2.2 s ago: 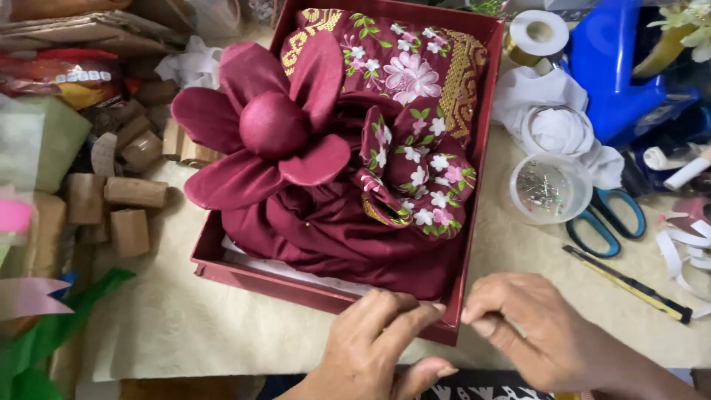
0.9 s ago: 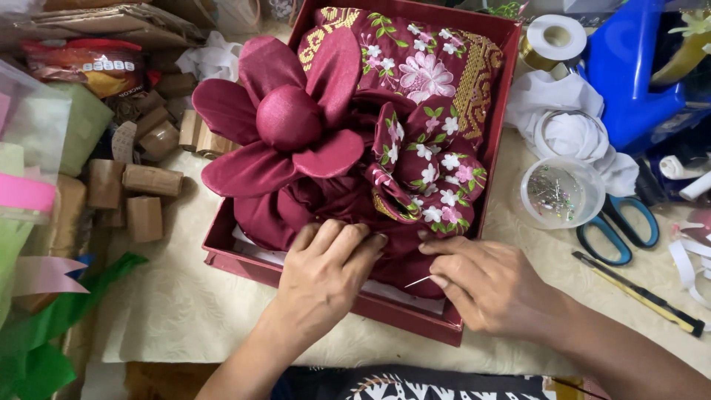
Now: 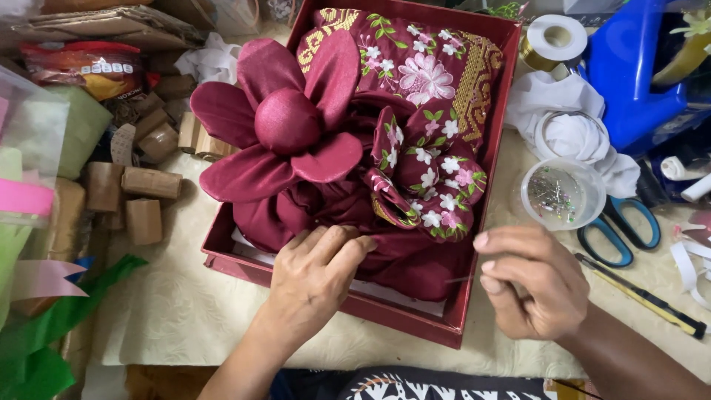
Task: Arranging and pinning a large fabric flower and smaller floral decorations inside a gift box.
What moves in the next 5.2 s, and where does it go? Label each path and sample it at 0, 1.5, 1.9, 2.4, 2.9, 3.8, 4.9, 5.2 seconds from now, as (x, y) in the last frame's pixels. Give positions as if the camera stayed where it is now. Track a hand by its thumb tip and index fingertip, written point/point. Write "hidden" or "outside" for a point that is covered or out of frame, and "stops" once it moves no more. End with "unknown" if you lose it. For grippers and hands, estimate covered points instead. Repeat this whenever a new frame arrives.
thin silver straight pin: (461, 279) (427, 280) (427, 287) (414, 288) (424, 288) (407, 289) (408, 292) (411, 294)
left hand: (359, 243)/(370, 242) (364, 253)/(373, 252) (366, 249)/(382, 238) (379, 244)/(380, 224) (384, 233)/(382, 227) (358, 249)/(351, 224) (370, 248)/(380, 243) (381, 244)/(381, 232)
right hand: (491, 274)/(488, 267) (450, 273)/(449, 279) (445, 285)/(447, 282) (431, 282)/(432, 278) (443, 283)/(445, 279) (422, 281)/(423, 278) stops

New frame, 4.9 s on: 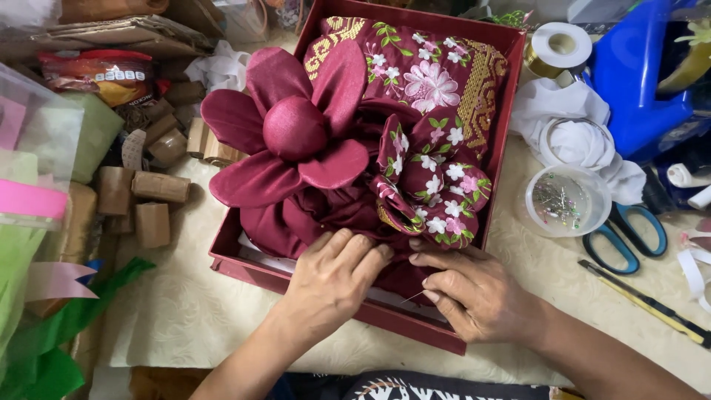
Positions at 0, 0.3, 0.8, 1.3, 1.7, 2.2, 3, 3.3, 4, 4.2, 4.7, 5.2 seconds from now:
thin silver straight pin: (413, 297) (416, 299) (422, 297) (421, 262) (412, 258) (404, 255) (397, 254) hidden hidden hidden hidden hidden
right hand: (428, 288)/(429, 286) (432, 289)/(431, 288) (444, 292)/(438, 288) (439, 266)/(447, 268) (427, 271)/(433, 269) (415, 270)/(423, 275) (407, 259)/(417, 264) (406, 255)/(414, 265) (405, 253)/(413, 256) (412, 248)/(416, 251) (413, 240)/(418, 246) (403, 241)/(405, 244)

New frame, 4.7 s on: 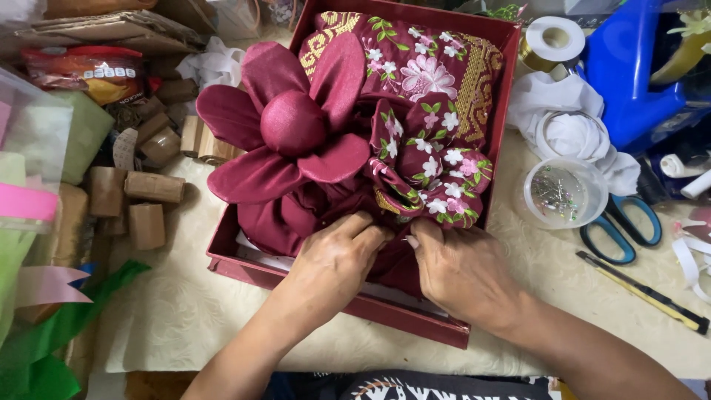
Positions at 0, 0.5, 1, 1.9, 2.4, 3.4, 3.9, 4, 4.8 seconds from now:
left hand: (380, 243)/(388, 237) (383, 239)/(379, 248) (383, 240)/(382, 243) (384, 244)/(387, 240) (383, 247)/(388, 239) (385, 245)/(386, 238) (385, 243)/(386, 238) (387, 244)/(385, 239) (412, 318)/(385, 254)
right hand: (418, 235)/(422, 240) (408, 236)/(410, 239) (411, 247)/(409, 237) (417, 242)/(406, 238) (410, 246)/(403, 249) (414, 253)/(407, 236) (412, 259)/(401, 240) (408, 261)/(398, 245) (441, 288)/(431, 276)

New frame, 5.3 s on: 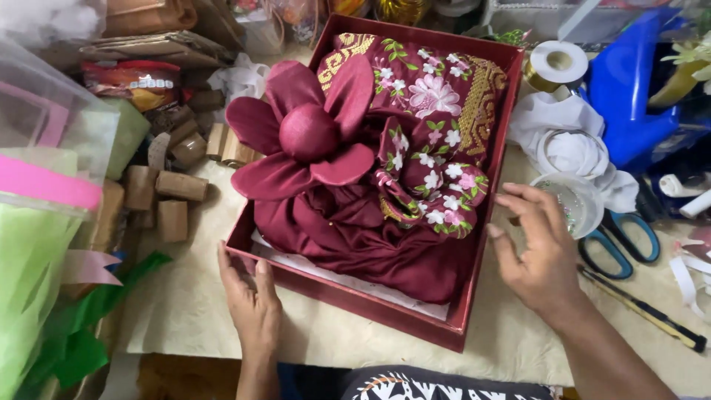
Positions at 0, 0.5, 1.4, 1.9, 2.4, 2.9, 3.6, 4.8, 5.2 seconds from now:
red gift box with maroon fabric flower arrangement: (377, 167) (374, 166) (366, 174) (366, 174) (368, 174) (371, 175) (363, 172) (376, 209) (408, 208)
clear plastic tub of pins: (569, 206) (569, 206) (575, 215) (668, 215) (684, 220) stops
left hand: (259, 263)/(220, 244) (273, 250)/(219, 238) (252, 246)/(208, 221) (254, 246)/(207, 221) (256, 243)/(208, 222) (256, 247)/(205, 226) (222, 224)/(173, 196) (187, 167)/(160, 135) (234, 129)/(215, 97)
right hand: (493, 225)/(498, 197) (464, 242)/(478, 190) (533, 227)/(551, 173) (627, 224)/(670, 171) (578, 175)/(616, 122) (535, 88)/(539, 82) (531, 78)/(528, 76) (588, 220)/(589, 241) (618, 234)/(596, 224)

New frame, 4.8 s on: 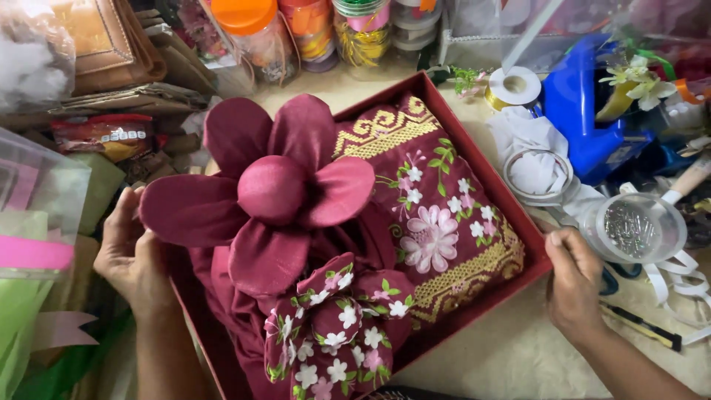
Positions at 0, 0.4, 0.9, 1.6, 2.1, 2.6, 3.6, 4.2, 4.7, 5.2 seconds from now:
red gift box with maroon fabric flower arrangement: (350, 244) (382, 238) (378, 212) (370, 196) (369, 191) (372, 186) (373, 170) stops
left hand: (159, 221)/(130, 193) (205, 178)/(184, 149) (226, 146)/(213, 117) (235, 129)/(224, 99) (236, 140)/(217, 113) (235, 204)/(230, 181) (281, 245)/(281, 241) (341, 269)/(325, 243) (361, 276)/(348, 241) (358, 275)/(343, 244)
right hand: (550, 237)/(554, 257) (578, 249)/(559, 239) (567, 238)/(545, 228) (542, 229)/(521, 219) (531, 240)/(517, 226) (560, 233)/(522, 207) (488, 231)/(486, 200) (369, 268)/(370, 241) (366, 278)/(366, 242) (368, 279)/(382, 246)

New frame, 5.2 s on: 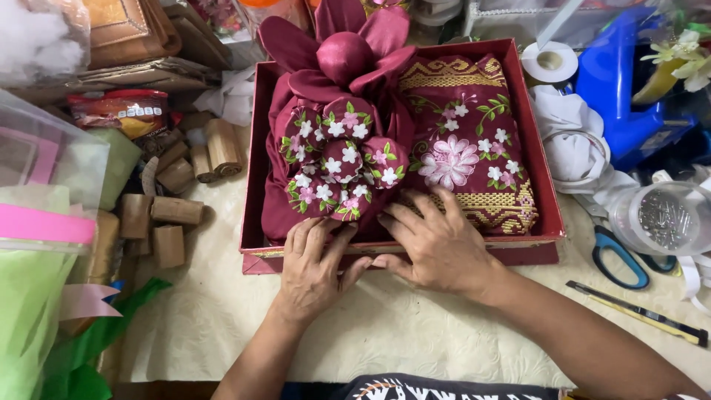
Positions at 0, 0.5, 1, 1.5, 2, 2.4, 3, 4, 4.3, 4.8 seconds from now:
thin silver straight pin: hidden hidden hidden hidden hidden hidden (692, 197) (369, 221) (372, 217) (379, 219)
left hand: (370, 260)/(355, 227) (366, 255)/(350, 228) (359, 253)/(344, 228) (356, 258)/(344, 232) (355, 256)/(345, 231) (356, 257)/(346, 232) (362, 258)/(350, 232) (340, 239)/(335, 228) (337, 240)/(334, 228) (349, 250)/(337, 224)
right hand: (381, 264)/(394, 230) (373, 269)/(380, 224) (679, 201)/(672, 186) (661, 222)/(649, 203) (663, 222)/(664, 210) (662, 215)/(661, 213) (701, 204)/(694, 195) (382, 224)/(378, 225) (385, 219)/(379, 219) (391, 219)/(382, 218)

